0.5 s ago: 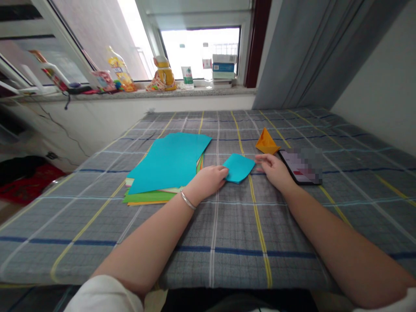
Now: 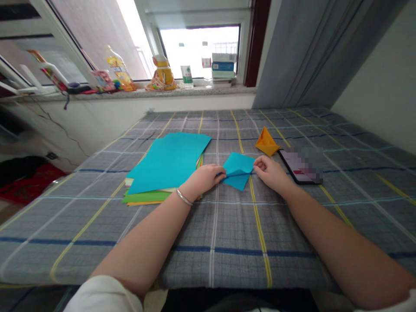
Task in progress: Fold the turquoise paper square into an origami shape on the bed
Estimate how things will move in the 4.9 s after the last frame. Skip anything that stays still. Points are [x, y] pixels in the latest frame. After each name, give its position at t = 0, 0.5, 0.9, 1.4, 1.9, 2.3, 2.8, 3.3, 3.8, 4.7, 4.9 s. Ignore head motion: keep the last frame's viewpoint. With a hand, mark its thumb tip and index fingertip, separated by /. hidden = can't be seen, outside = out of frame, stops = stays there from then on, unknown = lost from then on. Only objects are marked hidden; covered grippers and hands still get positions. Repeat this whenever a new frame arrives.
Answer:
left hand: [225, 177]/[226, 177] [220, 166]/[219, 152] [222, 166]/[223, 163] [219, 169]/[205, 147] [224, 176]/[230, 162] [228, 183]/[236, 169] [235, 182]/[237, 168] [234, 189]/[241, 186] [228, 187]/[234, 185] [237, 195]/[240, 198] [236, 195]/[239, 198]
right hand: [255, 167]/[254, 167] [249, 185]/[233, 176] [248, 199]/[229, 184] [251, 206]/[229, 191] [245, 194]/[238, 196] [249, 176]/[259, 183] [249, 177]/[256, 181] [249, 177]/[257, 181] [249, 175]/[257, 179] [257, 177]/[264, 182] [255, 177]/[261, 180]

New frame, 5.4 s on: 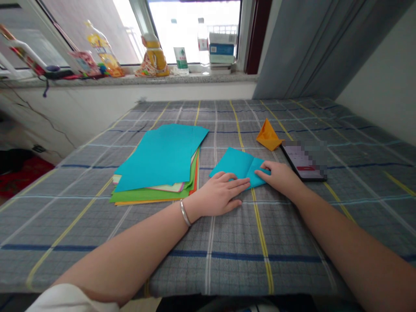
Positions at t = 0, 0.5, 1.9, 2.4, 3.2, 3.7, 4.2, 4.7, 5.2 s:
left hand: [242, 203]/[251, 185] [243, 209]/[251, 186] [238, 209]/[246, 190] [238, 209]/[243, 196] [245, 185]/[251, 176] [249, 184]/[250, 173] [249, 183]/[252, 171] [252, 187]/[254, 170] [253, 188]/[253, 170]
right hand: [256, 171]/[261, 174] [258, 170]/[260, 170] [252, 175]/[253, 165] [253, 174]/[259, 169] [252, 173]/[259, 170] [253, 173]/[259, 169] [252, 173]/[259, 169] [250, 181]/[256, 168] [250, 183]/[255, 168]

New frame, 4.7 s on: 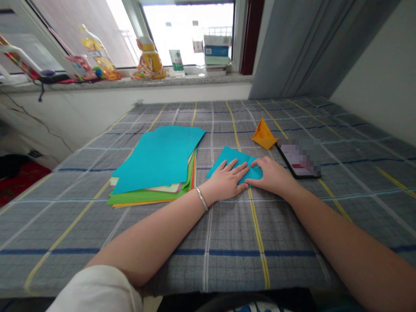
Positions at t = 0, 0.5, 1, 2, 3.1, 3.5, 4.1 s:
turquoise origami paper: [237, 163] [237, 163] [240, 165] [247, 169] [243, 161] [240, 159] [236, 158]
left hand: [249, 185]/[250, 169] [249, 187]/[250, 168] [249, 188]/[250, 169] [241, 190]/[245, 165] [241, 179]/[236, 178] [238, 174]/[232, 176] [236, 173]/[231, 175]
right hand: [247, 180]/[252, 167] [247, 181]/[252, 167] [255, 183]/[261, 168] [283, 178]/[274, 176] [244, 175]/[244, 180] [243, 175]/[240, 178] [247, 172]/[246, 175]

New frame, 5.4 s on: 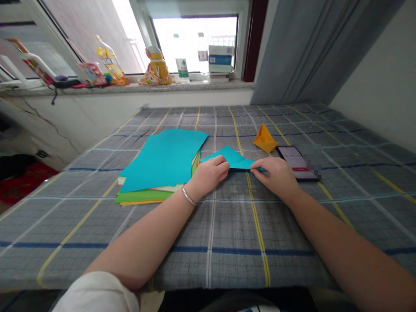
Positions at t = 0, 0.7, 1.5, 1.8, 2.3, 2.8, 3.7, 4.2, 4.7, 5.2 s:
turquoise origami paper: [234, 160] [230, 159] [235, 160] [235, 160] [234, 161] [235, 164] [229, 149] [240, 169] [242, 168] [243, 174]
left hand: [229, 170]/[227, 172] [239, 178]/[237, 179] [218, 167]/[219, 169] [215, 166]/[216, 168] [236, 177]/[233, 174] [223, 165]/[224, 169] [222, 153]/[214, 155] [219, 161]/[201, 145] [224, 170]/[223, 154] [226, 174]/[224, 155]
right hand: [253, 170]/[253, 171] [243, 177]/[243, 180] [259, 170]/[259, 170] [261, 170]/[261, 170] [251, 176]/[248, 176] [254, 179]/[249, 159] [254, 164]/[254, 153] [254, 172]/[254, 168] [257, 169]/[255, 170] [258, 172]/[257, 173]

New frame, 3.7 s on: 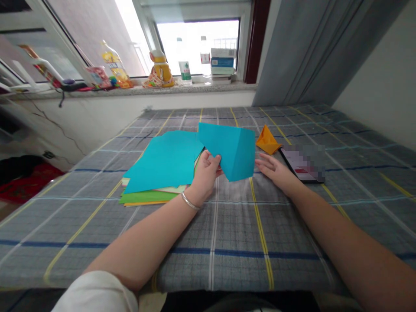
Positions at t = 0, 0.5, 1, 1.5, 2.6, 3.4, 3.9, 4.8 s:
turquoise origami paper: [231, 151] [242, 170] [244, 170] [245, 176] [243, 178] stops
left hand: [224, 155]/[216, 156] [221, 163]/[203, 147] [226, 171]/[225, 156] [228, 176]/[226, 156] [239, 192]/[242, 172] [238, 200]/[242, 174] [242, 196]/[239, 172] [241, 197]/[240, 172]
right hand: [257, 166]/[256, 154] [257, 174]/[256, 169] [259, 170]/[258, 171] [260, 174]/[259, 175] [259, 187]/[258, 188] [251, 175]/[252, 177] stops

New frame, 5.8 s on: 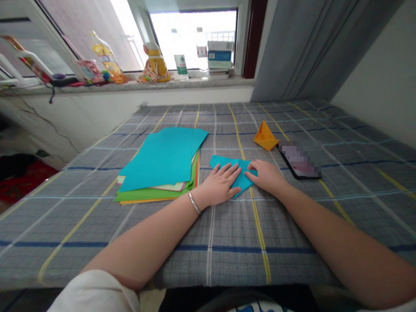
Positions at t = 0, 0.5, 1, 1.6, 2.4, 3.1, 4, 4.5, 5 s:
left hand: [242, 189]/[242, 170] [240, 190]/[238, 173] [241, 188]/[241, 171] [240, 188]/[241, 171] [223, 169]/[218, 152] [230, 188]/[232, 170] [233, 191]/[234, 169] [233, 187]/[232, 169] [236, 187]/[237, 170]
right hand: [246, 173]/[249, 172] [246, 173]/[249, 172] [247, 172]/[249, 171] [239, 193]/[240, 192] [252, 179]/[253, 180] [245, 177]/[245, 171] [244, 174]/[248, 174] stops

